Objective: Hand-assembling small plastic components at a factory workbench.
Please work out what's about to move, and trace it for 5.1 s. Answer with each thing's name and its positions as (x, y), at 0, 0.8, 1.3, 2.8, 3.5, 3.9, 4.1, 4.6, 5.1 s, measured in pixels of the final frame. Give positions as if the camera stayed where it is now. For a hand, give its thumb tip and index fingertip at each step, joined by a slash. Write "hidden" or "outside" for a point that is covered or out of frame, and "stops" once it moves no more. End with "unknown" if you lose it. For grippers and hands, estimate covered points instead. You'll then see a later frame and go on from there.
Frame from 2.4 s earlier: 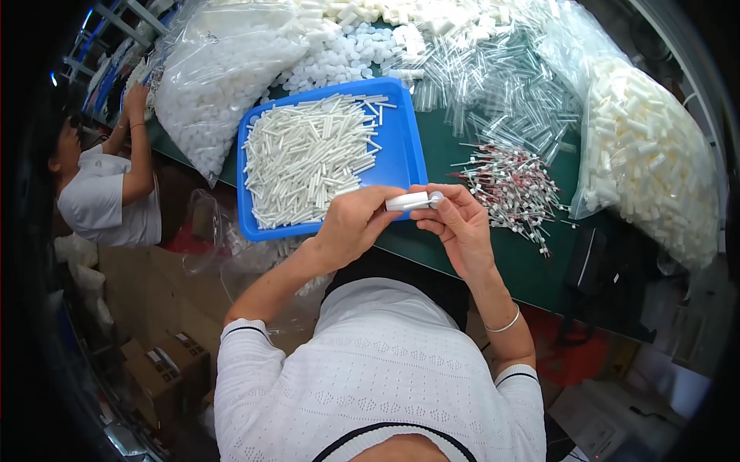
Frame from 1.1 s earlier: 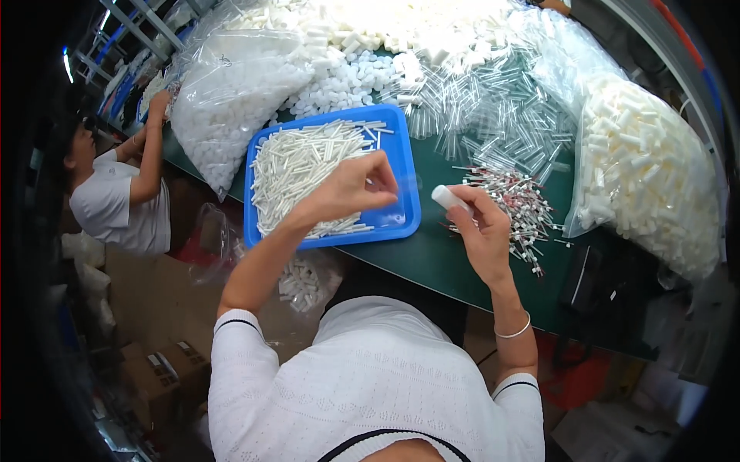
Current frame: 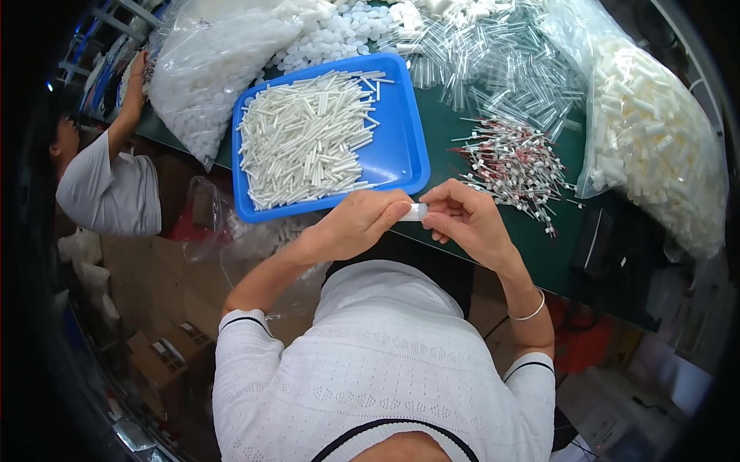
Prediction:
white cylinder assembly: (412, 213) (408, 218) (410, 230) hidden hidden hidden hidden hidden hidden
clear plastic tube: (407, 213) (407, 218) (408, 232) hidden hidden hidden hidden hidden hidden
small translucent white cap: hidden hidden hidden hidden hidden hidden hidden (425, 109) (398, 173)
left hand: (409, 211)/(408, 217) (409, 229)/(397, 217) (417, 208)/(408, 249) (429, 194)/(437, 192) (455, 170)/(457, 167) (369, 56)/(364, 59) (366, 44)/(366, 41) (417, 101)/(416, 104) (383, 172)/(402, 157)
right hand: (427, 217)/(427, 208) (423, 223)/(418, 208) (425, 223)/(421, 208) (471, 161)/(478, 158) (473, 176)/(475, 142) (468, 171)/(470, 174) (477, 167)/(472, 167) (463, 157)/(451, 164) (436, 191)/(444, 197)

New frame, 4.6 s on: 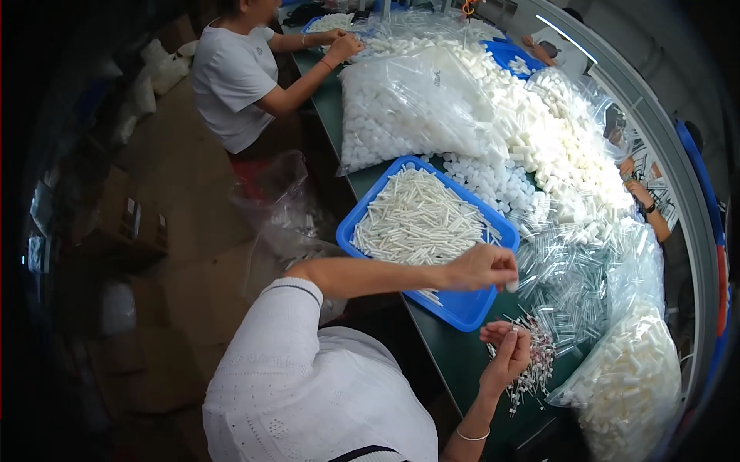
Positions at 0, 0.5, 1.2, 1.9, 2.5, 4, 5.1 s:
thin wired pin component: hidden (483, 338) (474, 341) (465, 336) (487, 354) hidden (494, 319)
small translucent white cap: (512, 284) (470, 310) (469, 319) (465, 328) (497, 348) hidden (511, 324)
left hand: (513, 276)/(510, 276) (464, 303)/(479, 302) (464, 317)/(474, 311) (463, 335)/(473, 325) (489, 237)/(489, 236) (481, 323)/(481, 316) (469, 316)/(472, 311)
right hand: (513, 330)/(502, 329) (483, 338)/(484, 345) (475, 342)/(476, 348) (464, 336)/(462, 324) (501, 350)/(500, 338) (609, 308)/(610, 297) (514, 329)/(512, 313)

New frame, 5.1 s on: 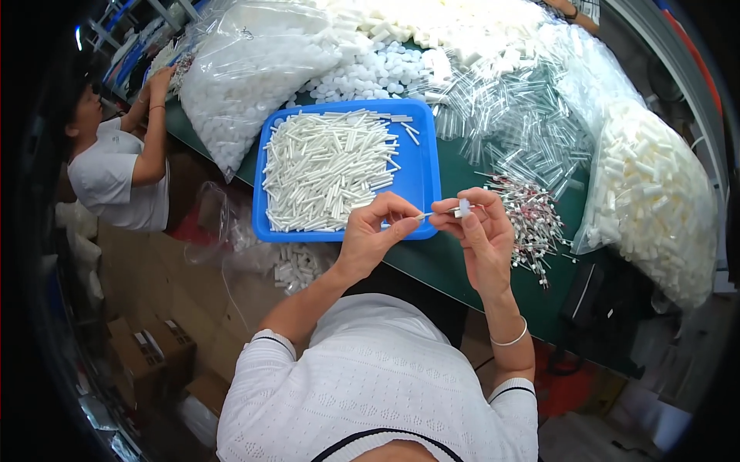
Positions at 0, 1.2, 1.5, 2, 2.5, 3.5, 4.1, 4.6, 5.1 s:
small translucent white cap: (464, 208) (490, 224) (484, 229) (484, 205) (447, 230) (445, 239) hidden hidden hidden
thin white sleeve: (414, 217) (469, 221) (464, 231) (465, 202) (429, 226) (424, 237) hidden hidden hidden
white foam cylinder: hidden hidden hidden (435, 194) (417, 233) (422, 235) (440, 225) (476, 236) (451, 245)
left hand: (416, 226)/(417, 217) (419, 41)/(420, 41) (435, 43)/(419, 39) (432, 204)/(435, 194) (406, 236)/(412, 220) (399, 243)/(407, 228) (433, 213)/(434, 216) (449, 135)/(435, 129) (436, 253)/(446, 235)
right hand: (470, 212)/(459, 195) (488, 234)/(490, 212) (485, 236)/(484, 218) (490, 206)/(478, 194) (458, 228)/(443, 220) (458, 235)/(442, 229) (447, 235)/(452, 222) (475, 244)/(482, 229) (459, 256)/(462, 242)

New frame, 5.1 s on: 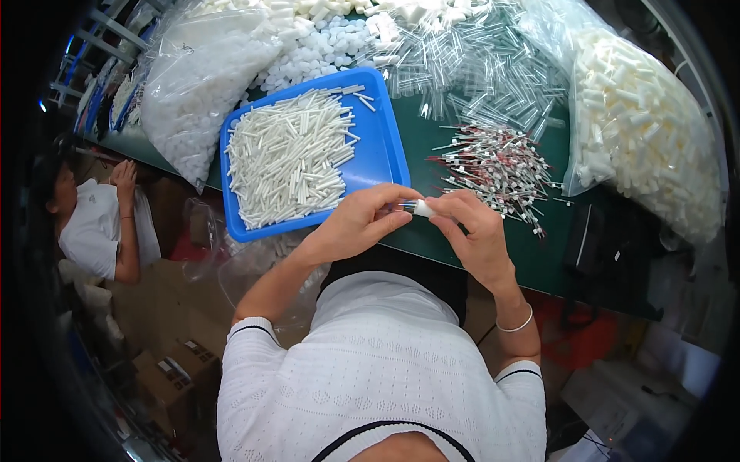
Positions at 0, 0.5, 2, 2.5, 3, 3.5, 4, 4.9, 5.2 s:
small translucent white cap: hidden (413, 228) (414, 204) (399, 224) hidden hidden hidden hidden hidden
white foam cylinder: (424, 209) (400, 228) (405, 224) (394, 245) hidden hidden hidden hidden hidden
clear plastic tube: (406, 207) (398, 229) (405, 224) (394, 245) hidden hidden hidden hidden hidden
thin wired pin component: hidden hidden hidden hidden hidden (446, 166) (417, 194) (448, 192) (428, 205)
small translucent white cap: hidden hidden hidden hidden hidden hidden hidden (378, 119) (398, 184)
left hand: (409, 220)/(418, 200) (401, 228)/(409, 230) (399, 200)/(412, 244) (382, 219)/(405, 252) (295, 268)/(287, 259) (443, 179)/(445, 169) (404, 195)/(398, 202) (369, 111)/(372, 99) (391, 181)/(390, 179)
right hand: (435, 220)/(434, 204) (417, 235)/(418, 229) (425, 239)/(436, 195) (395, 260)/(407, 219) (465, 147)/(458, 142) (455, 167)/(452, 158) (431, 198)/(428, 184) (450, 197)/(446, 204) (431, 210)/(432, 215)

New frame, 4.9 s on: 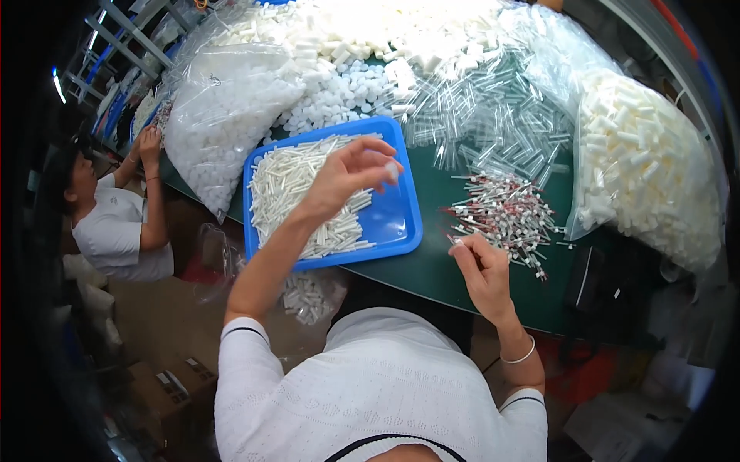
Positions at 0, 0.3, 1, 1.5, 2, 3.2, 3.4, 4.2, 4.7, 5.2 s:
thin wired pin component: (456, 241) (436, 254) (439, 256) (438, 256) (434, 255) (431, 262) (451, 235) (428, 239) hidden hidden
small translucent white cap: (392, 171) (410, 234) (417, 233) (418, 238) (421, 245) (444, 250) (469, 227) (441, 238) (446, 232) (472, 223)
thin white sleeve: hidden hidden hidden hidden hidden hidden (404, 193) (406, 240) (432, 233) (453, 219)
left hand: (384, 164)/(387, 151) (403, 231)/(402, 229) (404, 230)/(414, 223) (406, 238)/(415, 225) (413, 250)/(419, 231) (378, 160)/(378, 157) (400, 199)/(400, 195) (411, 245)/(414, 236) (426, 212)/(439, 185) (427, 61)/(419, 54)
right hand: (457, 246)/(453, 253) (440, 259)/(440, 263) (440, 261)/(447, 267) (440, 261)/(448, 268) (436, 259)/(441, 263) (452, 253)/(436, 237) (478, 234)/(463, 214) (445, 244)/(439, 225) (445, 239)/(443, 226) (473, 228)/(470, 216)

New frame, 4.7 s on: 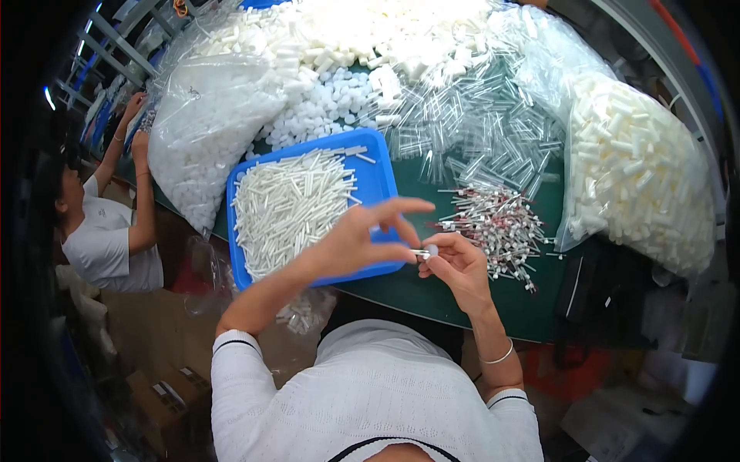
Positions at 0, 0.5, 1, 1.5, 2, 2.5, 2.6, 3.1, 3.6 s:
small translucent white cap: (431, 251) (458, 240) (435, 254) (422, 262) hidden hidden hidden (424, 289) (399, 294)
thin white sleeve: (417, 252) (438, 236) (415, 255) (399, 266) hidden hidden hidden hidden hidden
white foam cylinder: hidden hidden (408, 261) (399, 263) (418, 240) (439, 246) (431, 256) (403, 289) (394, 295)
clear plastic tube: hidden hidden hidden hidden hidden hidden (395, 257) (392, 289) (393, 295)
left hand: (410, 232)/(423, 204) (413, 67)/(405, 60) (395, 266)/(401, 249) (382, 267)/(389, 251) (370, 140)/(370, 138) (387, 218)/(397, 203) (395, 263)/(409, 247) (386, 293)/(394, 279) (391, 294)/(385, 297)
right hand: (431, 257)/(428, 244) (459, 245)/(457, 232) (446, 255)/(432, 243) (423, 266)/(417, 251) (418, 253)/(422, 240) (438, 255)/(442, 238) (430, 266)/(432, 250) (411, 302)/(412, 271) (403, 299)/(399, 291)

